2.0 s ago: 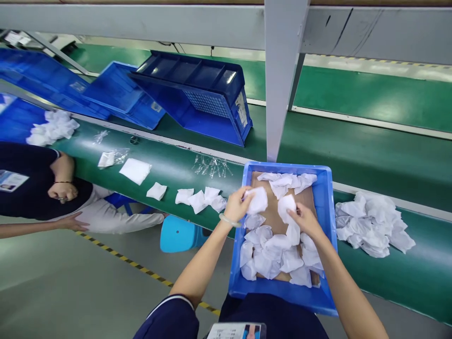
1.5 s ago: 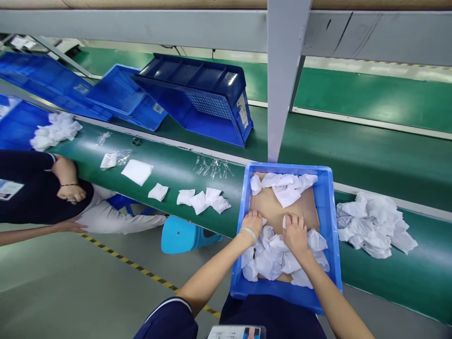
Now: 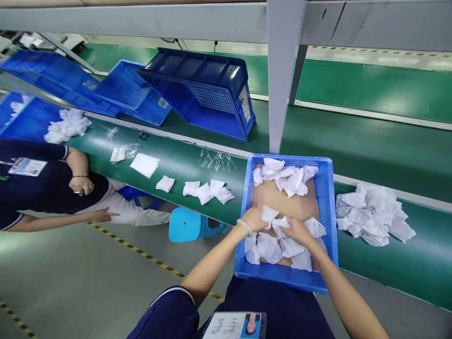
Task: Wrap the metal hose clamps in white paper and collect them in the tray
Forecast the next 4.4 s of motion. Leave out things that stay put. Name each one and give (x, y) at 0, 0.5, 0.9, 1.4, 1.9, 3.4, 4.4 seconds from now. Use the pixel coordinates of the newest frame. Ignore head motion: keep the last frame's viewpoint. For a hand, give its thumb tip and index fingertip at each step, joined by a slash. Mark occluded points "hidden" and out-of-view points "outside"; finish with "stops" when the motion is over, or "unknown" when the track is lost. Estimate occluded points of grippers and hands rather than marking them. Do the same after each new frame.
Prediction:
left hand: (268, 220)/(265, 207) (269, 257)/(274, 244) (267, 222)/(263, 212) (267, 241)/(261, 234) (272, 225)/(266, 209) (296, 262)/(297, 257) (281, 233)/(277, 228)
right hand: (281, 224)/(282, 223) (295, 249)/(288, 244) (291, 225)/(291, 222) (281, 250)/(282, 244) (295, 233)/(292, 225) (341, 218)/(344, 206) (378, 234)/(385, 224)

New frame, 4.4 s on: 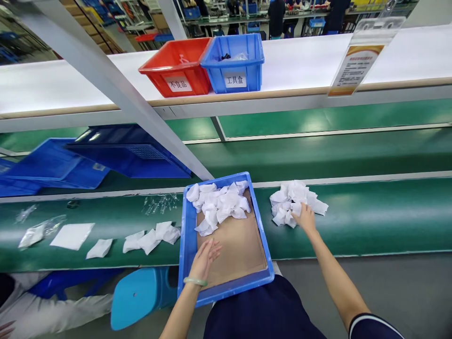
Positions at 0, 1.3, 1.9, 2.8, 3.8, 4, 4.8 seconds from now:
left hand: (212, 240)/(214, 239) (220, 280)/(222, 281) stops
right hand: (289, 212)/(295, 203) (282, 222)/(286, 214) (292, 211)/(290, 204) (283, 229)/(287, 228) (274, 219)/(275, 209) (272, 229)/(271, 218) (290, 207)/(307, 199)

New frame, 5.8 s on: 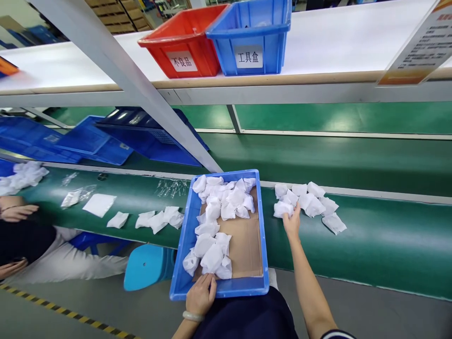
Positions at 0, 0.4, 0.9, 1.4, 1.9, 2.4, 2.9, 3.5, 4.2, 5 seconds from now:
white paper packet: (334, 223) (334, 223) (334, 223) (334, 223) (334, 223) (334, 223) (334, 223) (334, 223) (273, 216) hidden
white paper packet: (328, 205) (328, 205) (328, 205) (328, 205) (328, 205) (328, 205) (328, 205) (328, 205) (328, 205) (311, 220)
white paper packet: (316, 190) (316, 190) (316, 190) (316, 190) (316, 190) (316, 190) (316, 190) (316, 190) (316, 190) (317, 205)
white paper packet: hidden hidden (289, 219) (289, 219) (289, 219) (285, 240) (280, 236) hidden hidden hidden
white paper packet: hidden hidden hidden (301, 211) (301, 211) (286, 223) (281, 215) hidden hidden hidden
right hand: (287, 214)/(297, 205) (284, 207)/(287, 204) (297, 201)/(309, 194) (329, 220)/(318, 212) (265, 217)/(268, 211) (287, 229)/(289, 228) (282, 221)/(282, 219) (305, 207)/(320, 200) (283, 221)/(289, 208) (319, 207)/(318, 209)

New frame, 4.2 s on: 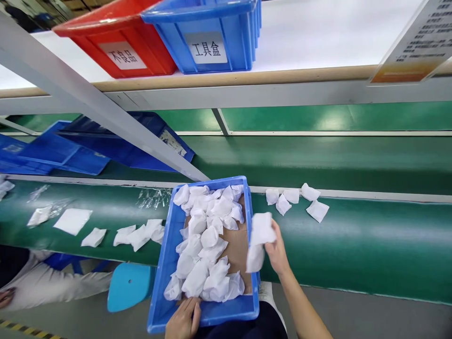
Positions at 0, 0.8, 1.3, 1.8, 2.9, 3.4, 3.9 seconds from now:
blue tray with cardboard liner: (207, 252) (207, 251) (209, 253) (213, 253) (218, 220) stops
white paper packet: (159, 235) (159, 235) (159, 235) (159, 235) (153, 233) (146, 242) hidden
white paper packet: (318, 211) (304, 228) hidden hidden hidden hidden hidden
white paper packet: (310, 192) (311, 211) hidden hidden hidden hidden hidden
white paper packet: (292, 195) (292, 195) (292, 195) (292, 195) hidden (143, 238) hidden
white paper packet: (272, 196) (272, 196) (272, 196) (273, 220) hidden hidden hidden
white paper packet: (283, 204) (283, 204) (283, 204) (280, 217) hidden hidden hidden
left hand: (200, 305)/(201, 299) (199, 303)/(202, 298) (198, 303)/(202, 299) (198, 301)/(202, 301) (136, 241)/(137, 242) (116, 252)/(119, 251) (97, 245)/(96, 239)
right hand: (273, 234)/(279, 218) (312, 213)/(312, 215) (264, 210)/(274, 197) (275, 215)/(278, 215) unknown

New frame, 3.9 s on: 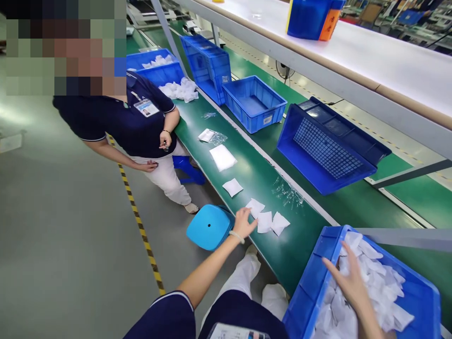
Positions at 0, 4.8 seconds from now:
right hand: (325, 261)/(342, 243) (349, 269)/(350, 250)

